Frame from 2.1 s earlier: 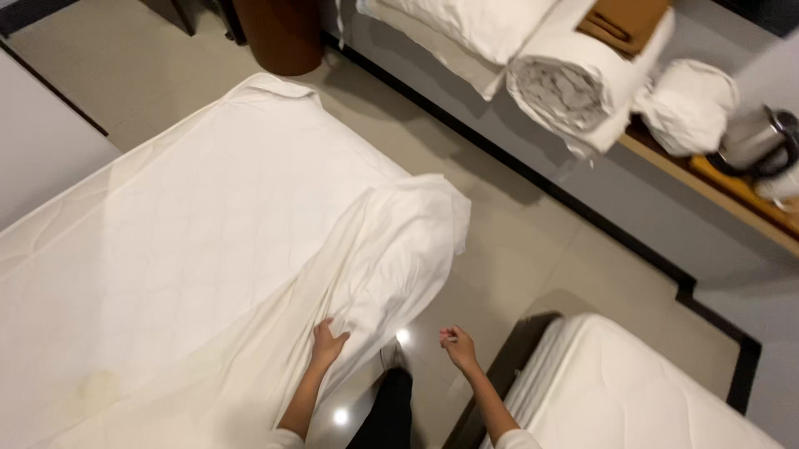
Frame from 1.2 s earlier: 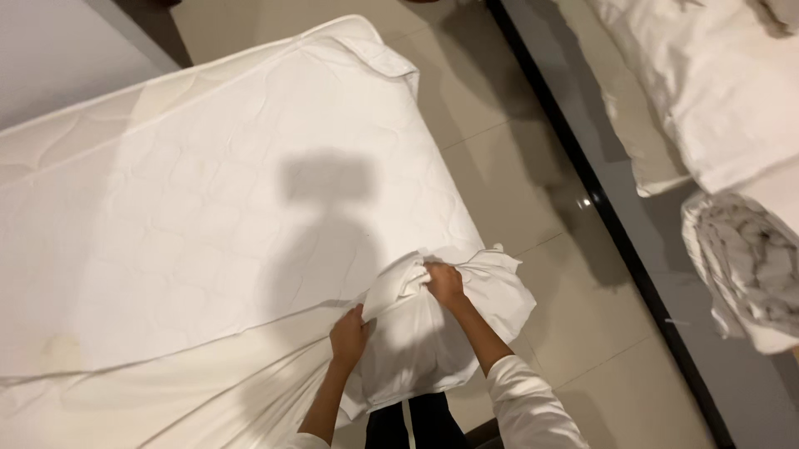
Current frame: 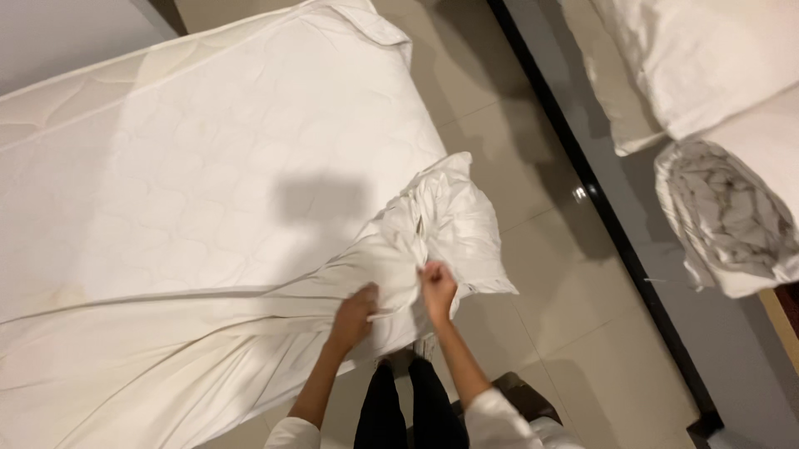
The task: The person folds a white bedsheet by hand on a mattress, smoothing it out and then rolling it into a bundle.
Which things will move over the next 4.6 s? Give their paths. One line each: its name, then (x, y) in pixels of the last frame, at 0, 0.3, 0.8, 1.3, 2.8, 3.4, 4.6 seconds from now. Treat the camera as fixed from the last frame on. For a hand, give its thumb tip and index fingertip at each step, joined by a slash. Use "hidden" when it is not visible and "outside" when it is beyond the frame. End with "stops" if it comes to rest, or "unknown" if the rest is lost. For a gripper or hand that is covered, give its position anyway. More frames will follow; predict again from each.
white bedsheet: (318, 312) (350, 297) (370, 289) (366, 296) (333, 302) (284, 343) (256, 359)
left hand: (370, 317)/(374, 312) (430, 301)/(403, 266) (396, 250)/(399, 259) (422, 278)/(424, 278) (408, 302)/(400, 309) (371, 319)/(350, 343) (354, 382)/(342, 383)
right hand: (421, 268)/(428, 274) (428, 307)/(429, 303) (414, 228)/(438, 211) (461, 277)/(458, 273) (432, 264)/(426, 273) (468, 300)/(452, 304) (440, 314)/(436, 308)

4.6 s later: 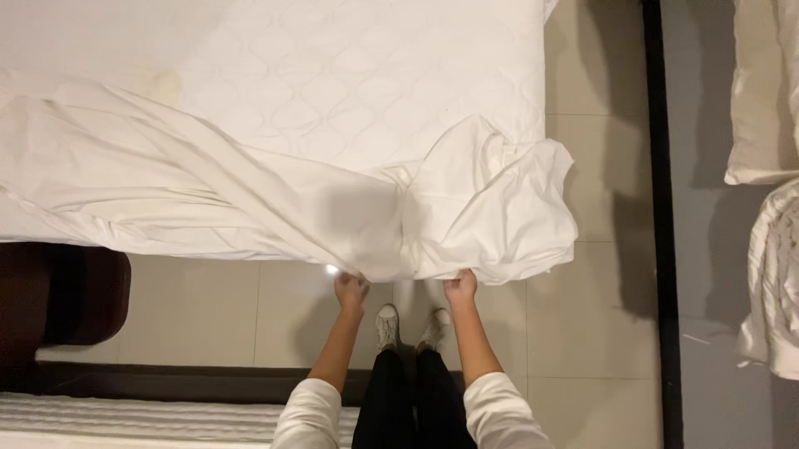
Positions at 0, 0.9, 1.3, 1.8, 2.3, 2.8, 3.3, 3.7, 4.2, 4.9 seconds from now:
white bedsheet: (287, 206) (312, 195) (324, 205) (380, 217) (398, 216) (404, 201) (408, 212) (401, 214) (401, 214) (357, 221)
left hand: (358, 271)/(346, 270) (446, 251)/(433, 232) (499, 221)/(477, 207) (514, 223)/(514, 224) (535, 227)/(531, 229) (567, 196)/(533, 194) (551, 213)/(542, 212) (536, 222)/(520, 219) (486, 233)/(489, 229) (463, 257)/(435, 257)
right hand: (463, 258)/(460, 254) (488, 235)/(484, 216) (481, 172)/(467, 155) (492, 170)/(492, 169) (502, 167)/(485, 140) (554, 190)/(541, 174) (527, 202)/(507, 164) (508, 220)/(500, 216) (510, 203)/(496, 215) (438, 195)/(431, 212)

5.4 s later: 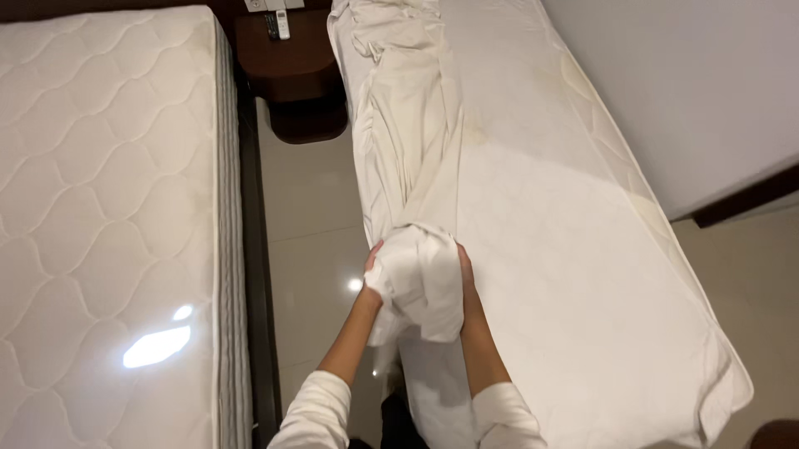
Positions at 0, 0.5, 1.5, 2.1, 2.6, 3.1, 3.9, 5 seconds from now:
white bedsheet: (409, 168) (406, 176) (411, 201) (414, 177) (408, 104) (412, 100) (420, 109) (416, 110)
left hand: (376, 241)/(396, 244) (402, 270)/(390, 264) (391, 302)/(394, 276) (397, 284)/(402, 263) (381, 174)/(388, 160) (398, 170)/(386, 155) (426, 183)/(416, 163) (394, 163)/(377, 153)
right hand: (458, 246)/(435, 244) (429, 284)/(444, 272) (433, 300)/(433, 307) (446, 277)/(448, 281) (440, 171)/(444, 182) (429, 177)/(436, 167) (458, 180)/(466, 184) (384, 188)/(390, 180)

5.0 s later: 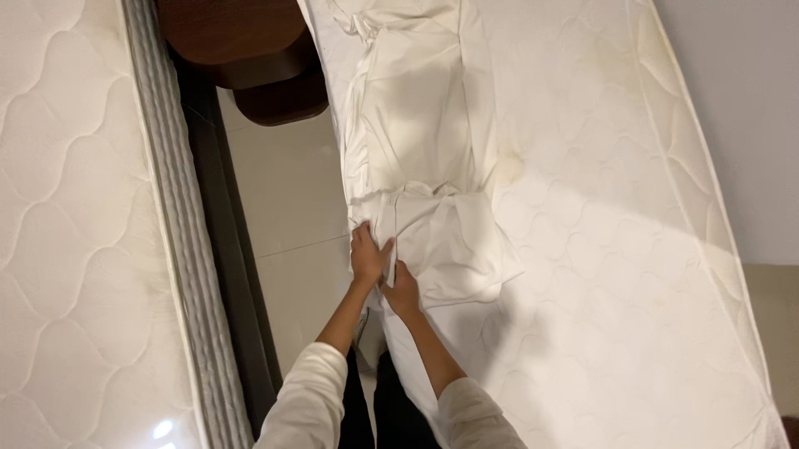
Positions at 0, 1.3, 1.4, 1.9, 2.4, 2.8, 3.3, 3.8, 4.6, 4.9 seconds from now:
white bedsheet: (422, 156) (420, 144) (422, 142) (414, 79) (406, 22) (411, 44) (413, 38) (400, 34) (407, 52) (405, 62)
left hand: (393, 241)/(369, 222) (405, 299)/(413, 250) (401, 288)/(414, 246) (394, 175)/(398, 164) (401, 139)/(404, 111) (387, 134)/(384, 126) (385, 117)/(365, 109) (334, 88)/(333, 96) (379, 188)/(399, 151) (380, 187)/(393, 179)
right hand: (381, 280)/(388, 262) (447, 270)/(425, 247) (447, 273)/(428, 247) (450, 185)/(445, 162) (417, 140)/(414, 117) (458, 137)/(476, 141) (431, 132)/(449, 115) (364, 142)/(381, 121) (439, 183)/(427, 154) (436, 195)/(425, 188)

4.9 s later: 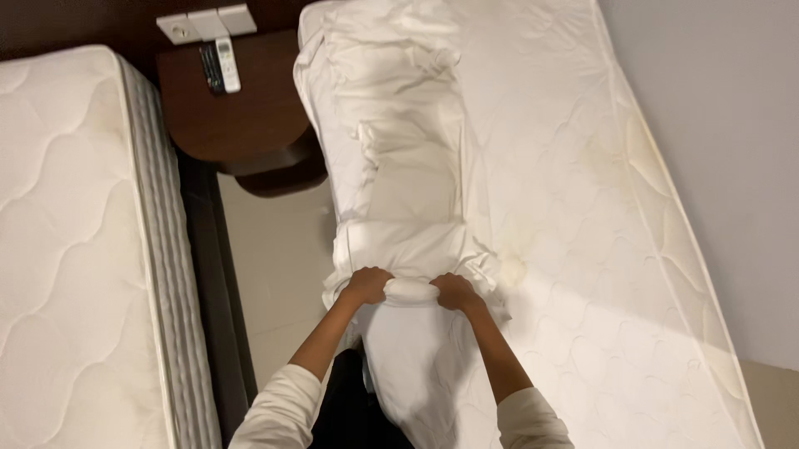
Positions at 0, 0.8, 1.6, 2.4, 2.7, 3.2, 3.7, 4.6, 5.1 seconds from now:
white bedsheet: (406, 168) (401, 97) (403, 143) (395, 120) (392, 106) (398, 122) (394, 174) (397, 119) (400, 130)
left hand: (381, 295)/(395, 284) (378, 235)/(403, 192) (393, 249)/(400, 239) (368, 162)/(373, 156) (378, 144)/(382, 123) (381, 222)/(405, 174) (376, 222)/(378, 223) (367, 192)/(388, 158) (369, 176)/(393, 145)
right hand: (437, 296)/(426, 287) (421, 240)/(412, 195) (431, 257)/(420, 249) (424, 188)/(422, 163) (392, 215)/(398, 173) (433, 222)/(415, 176) (414, 241)/(412, 236) (417, 198)/(399, 165) (417, 197)/(398, 174)

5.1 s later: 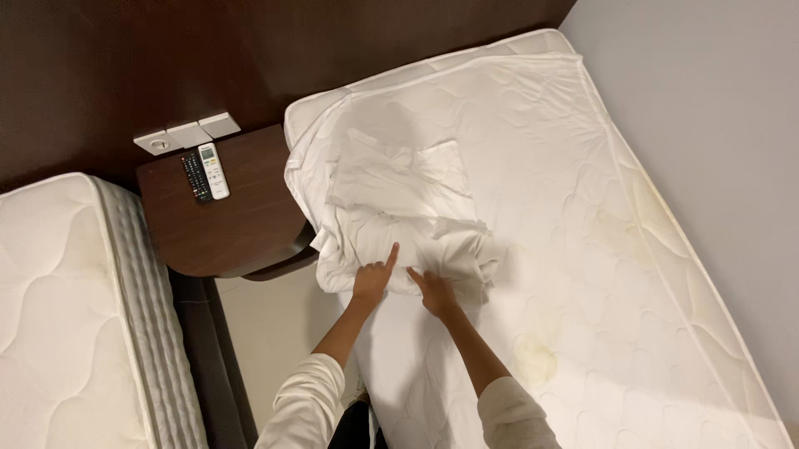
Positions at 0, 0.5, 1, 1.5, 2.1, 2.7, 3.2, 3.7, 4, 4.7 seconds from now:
white bedsheet: (402, 224) (399, 315) (399, 281) (395, 273) (398, 248) (422, 330) (413, 328) (406, 307) (406, 305) (400, 300)
left hand: (375, 277)/(398, 245) (373, 333)/(383, 319) (374, 270)/(371, 246) (384, 279)/(365, 296) (381, 279)/(373, 246) (395, 314)/(379, 275) (395, 347)/(379, 315) (419, 342)/(409, 304) (416, 299)/(399, 268) (407, 291)/(370, 272)
right hand: (427, 292)/(405, 269) (436, 355)/(408, 327) (390, 294)/(398, 252) (386, 276)/(393, 229) (415, 259)/(414, 215) (435, 305)/(447, 267) (431, 342)/(441, 320) (427, 328)/(436, 324) (422, 310)/(438, 288) (411, 296)/(446, 279)

